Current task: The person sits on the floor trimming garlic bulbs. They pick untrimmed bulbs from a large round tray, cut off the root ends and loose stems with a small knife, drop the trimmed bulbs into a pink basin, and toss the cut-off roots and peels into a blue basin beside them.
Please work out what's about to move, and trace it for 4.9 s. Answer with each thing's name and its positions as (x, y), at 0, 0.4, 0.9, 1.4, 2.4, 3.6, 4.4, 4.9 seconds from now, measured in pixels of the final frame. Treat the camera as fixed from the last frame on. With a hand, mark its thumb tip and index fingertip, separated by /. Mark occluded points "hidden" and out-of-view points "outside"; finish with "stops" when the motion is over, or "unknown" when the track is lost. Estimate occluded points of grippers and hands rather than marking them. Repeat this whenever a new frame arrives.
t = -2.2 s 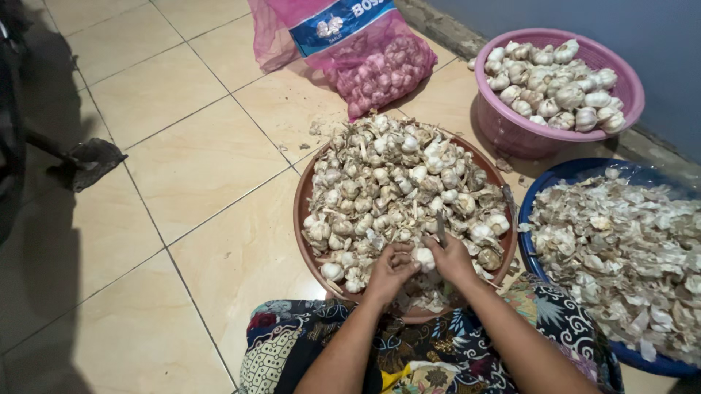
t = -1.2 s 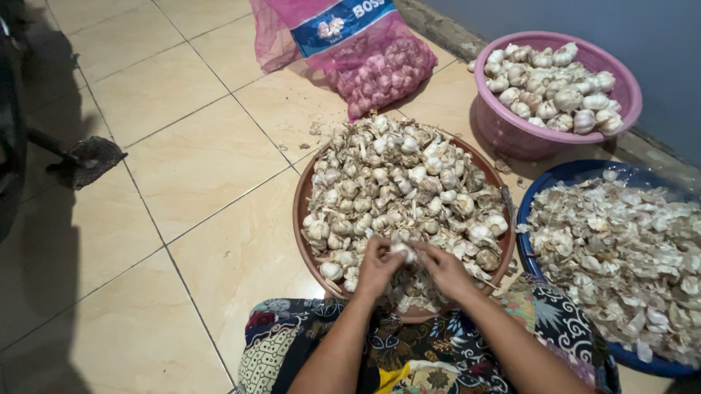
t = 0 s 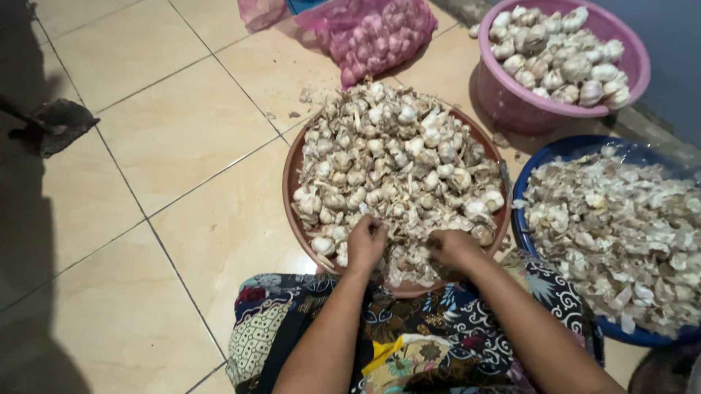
left hand: (384, 227)/(378, 225) (374, 224)/(369, 224) (396, 233)/(396, 222) (392, 226)/(389, 226) (388, 223)/(393, 218) (388, 222)/(396, 222) (411, 243)/(400, 226) (396, 228)/(397, 222)
right hand: (431, 253)/(428, 242) (403, 266)/(408, 250) (411, 231)/(412, 223) (411, 232)/(405, 219) (410, 229)/(413, 214) (407, 227)/(414, 214) (406, 223)/(410, 227) (411, 224)/(414, 228)

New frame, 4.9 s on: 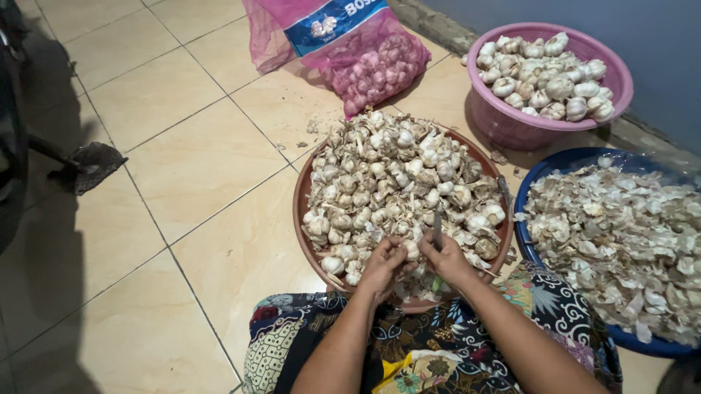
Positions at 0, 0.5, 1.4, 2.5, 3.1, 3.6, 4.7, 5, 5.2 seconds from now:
small knife with green handle: (437, 234) (443, 232) hidden hidden hidden hidden (431, 262) (432, 247) (434, 237)
white garlic bulb: (410, 250) (404, 245) (394, 241) (390, 246) (395, 249) (416, 256) hidden hidden hidden
white garlic bulb: hidden hidden hidden hidden hidden hidden hidden (434, 260) (416, 252)
left hand: (404, 248)/(404, 242) (397, 244)/(402, 237) (395, 243)/(392, 230) (398, 247)/(387, 239) (386, 239)/(394, 241) (406, 247)/(407, 250) (408, 256)/(402, 252) (407, 257)/(402, 249) (417, 251)/(417, 240)
right hand: (419, 243)/(422, 247) (425, 239)/(422, 237) (413, 254)/(408, 235) (408, 253)/(405, 246) (416, 258)/(408, 243) (411, 264)/(414, 240) (441, 279)/(438, 257) (438, 259)/(444, 251) (424, 250)/(426, 244)

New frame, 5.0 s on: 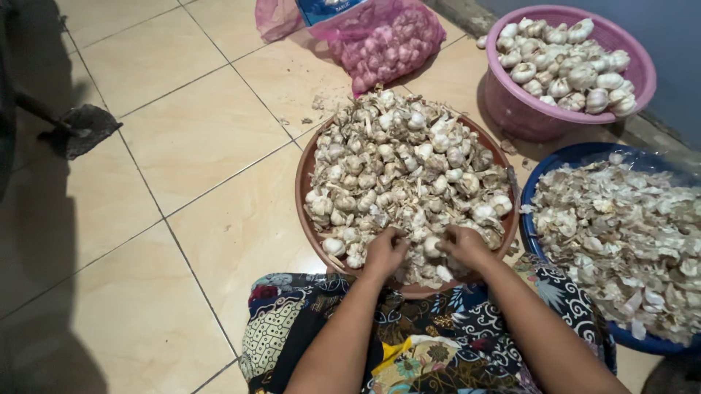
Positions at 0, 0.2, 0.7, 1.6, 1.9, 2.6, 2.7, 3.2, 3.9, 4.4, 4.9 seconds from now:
small knife with green handle: (433, 234) (435, 224) hidden hidden (431, 233) (426, 228) (427, 226) (440, 220) (434, 221) (440, 225) (493, 175)
white garlic bulb: (433, 246) (416, 238) (405, 237) (405, 240) (416, 239) (399, 243) (401, 241) (397, 230) (414, 241) (410, 230) (409, 233)
left hand: (407, 242)/(401, 234) (417, 237)/(417, 226) (395, 223)/(404, 225) (399, 230)/(393, 227) (414, 238)/(407, 231) (397, 226)/(397, 232) (393, 224)/(397, 227) (393, 221)/(398, 222) (422, 254)/(406, 224) (413, 239)/(403, 217) (419, 246)/(411, 223)
right hand: (437, 245)/(444, 238) (425, 236)/(426, 231) (417, 238)/(415, 220) (415, 227)/(413, 222) (430, 217)/(418, 228) (406, 237)/(408, 237) (409, 239)/(410, 231) (420, 230)/(422, 217) (413, 226)/(417, 222) (429, 222)/(426, 217) (417, 233)/(421, 218)

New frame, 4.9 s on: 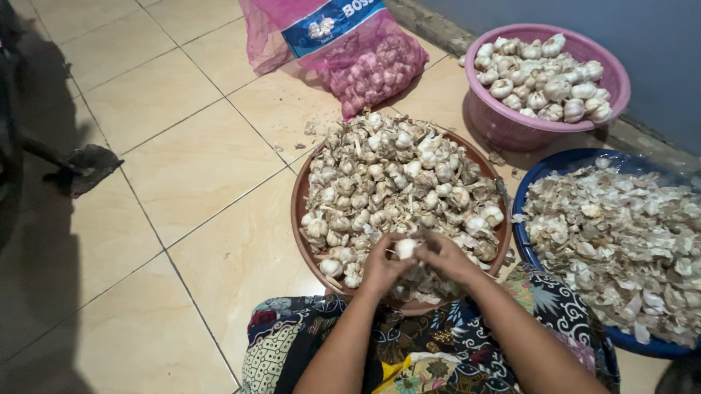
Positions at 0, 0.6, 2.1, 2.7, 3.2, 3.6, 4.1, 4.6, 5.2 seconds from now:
small knife with green handle: (484, 187) (550, 114) hidden hidden (441, 238) (438, 239) (426, 246) (422, 244) (431, 241)
white garlic bulb: (406, 250) (541, 76) hidden hidden hidden hidden hidden hidden hidden
white garlic bulb: hidden hidden hidden (412, 249) (413, 249) (414, 247) (404, 262) (403, 265) (402, 252)
left hand: (417, 262)/(408, 239) (403, 261)/(398, 254) (395, 259)/(392, 253) (423, 268)/(408, 234) (414, 260)/(407, 239) (413, 258)/(406, 238) (397, 246)/(403, 249) (390, 242)/(398, 241) (410, 252)/(398, 243)
right hand: (414, 249)/(418, 233) (532, 102)/(530, 111) (442, 282)/(436, 266) (419, 254)/(422, 246) (423, 250)/(422, 241) (423, 246)/(420, 237) (407, 252)/(409, 251) (407, 251)/(410, 249) (413, 247)/(414, 239)

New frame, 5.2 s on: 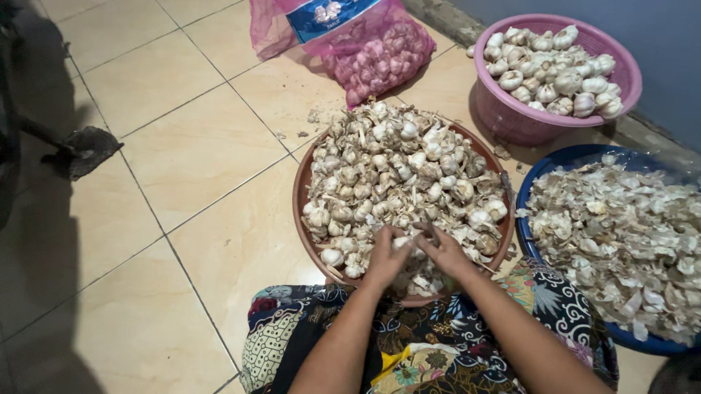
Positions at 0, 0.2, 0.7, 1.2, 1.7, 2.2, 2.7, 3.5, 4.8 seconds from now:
small knife with green handle: (433, 233) (441, 230) (427, 238) (436, 230) (433, 232) (444, 230) (514, 182) (425, 231) (379, 205)
white garlic bulb: (403, 244) (411, 240) (404, 249) (416, 249) (415, 241) (408, 237) (501, 157) hidden hidden
handful of garlic peels: hidden hidden hidden hidden hidden hidden hidden (427, 280) (435, 256)
left hand: (411, 244)/(399, 234) (416, 245)/(403, 232) (398, 234)/(403, 235) (420, 252)/(410, 236) (410, 241)/(406, 230) (404, 240)/(396, 233) (409, 246)/(407, 242) (429, 259)/(418, 240) (384, 231)/(377, 226)
right hand: (414, 239)/(415, 231) (425, 235)/(420, 238) (411, 245)/(412, 246) (419, 235)/(422, 238) (418, 235)/(419, 227) (424, 238)/(426, 224) (507, 156)/(505, 156) (427, 212)/(414, 206) (425, 246)/(428, 234)

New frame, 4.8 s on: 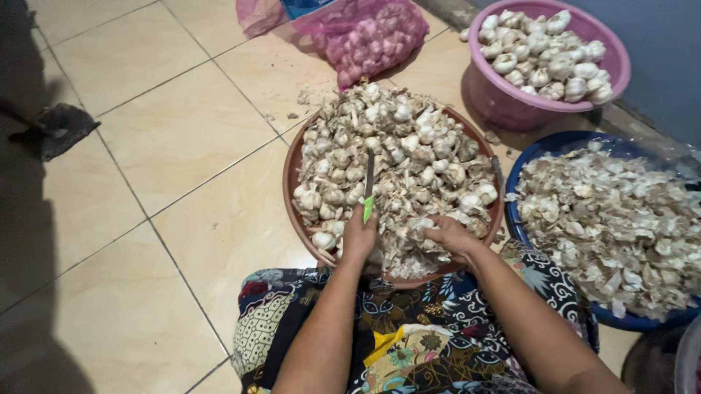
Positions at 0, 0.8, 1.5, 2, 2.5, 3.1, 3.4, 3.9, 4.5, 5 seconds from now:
small knife with green handle: (369, 190) (350, 195) (349, 208) (358, 202) (343, 191) (357, 188) (355, 189) (352, 190) (349, 196) (394, 202)
handful of garlic peels: (425, 241) (479, 216) (588, 213) hidden hidden hidden hidden hidden hidden hidden
handful of garlic peels and root scraps: hidden (412, 260) (412, 260) (412, 260) (394, 258) (407, 251) (415, 255) (398, 264) (496, 212) hidden
left hand: (374, 216)/(367, 211) (375, 220)/(372, 218) (368, 238)/(368, 235) (373, 231)/(372, 226) (364, 220)/(359, 216) (375, 219)/(370, 215) (374, 218)/(368, 215) (371, 220)/(364, 214) (370, 223)/(364, 218) (405, 239)/(401, 226)
right hand: (416, 231)/(418, 220) (481, 194)/(478, 191) (551, 236)/(553, 205) (564, 208)/(565, 179) (395, 261)/(395, 238) (412, 233)/(410, 217) (426, 214)/(429, 211) (383, 271)/(390, 259) (480, 191)/(484, 199) (427, 212)/(424, 200)

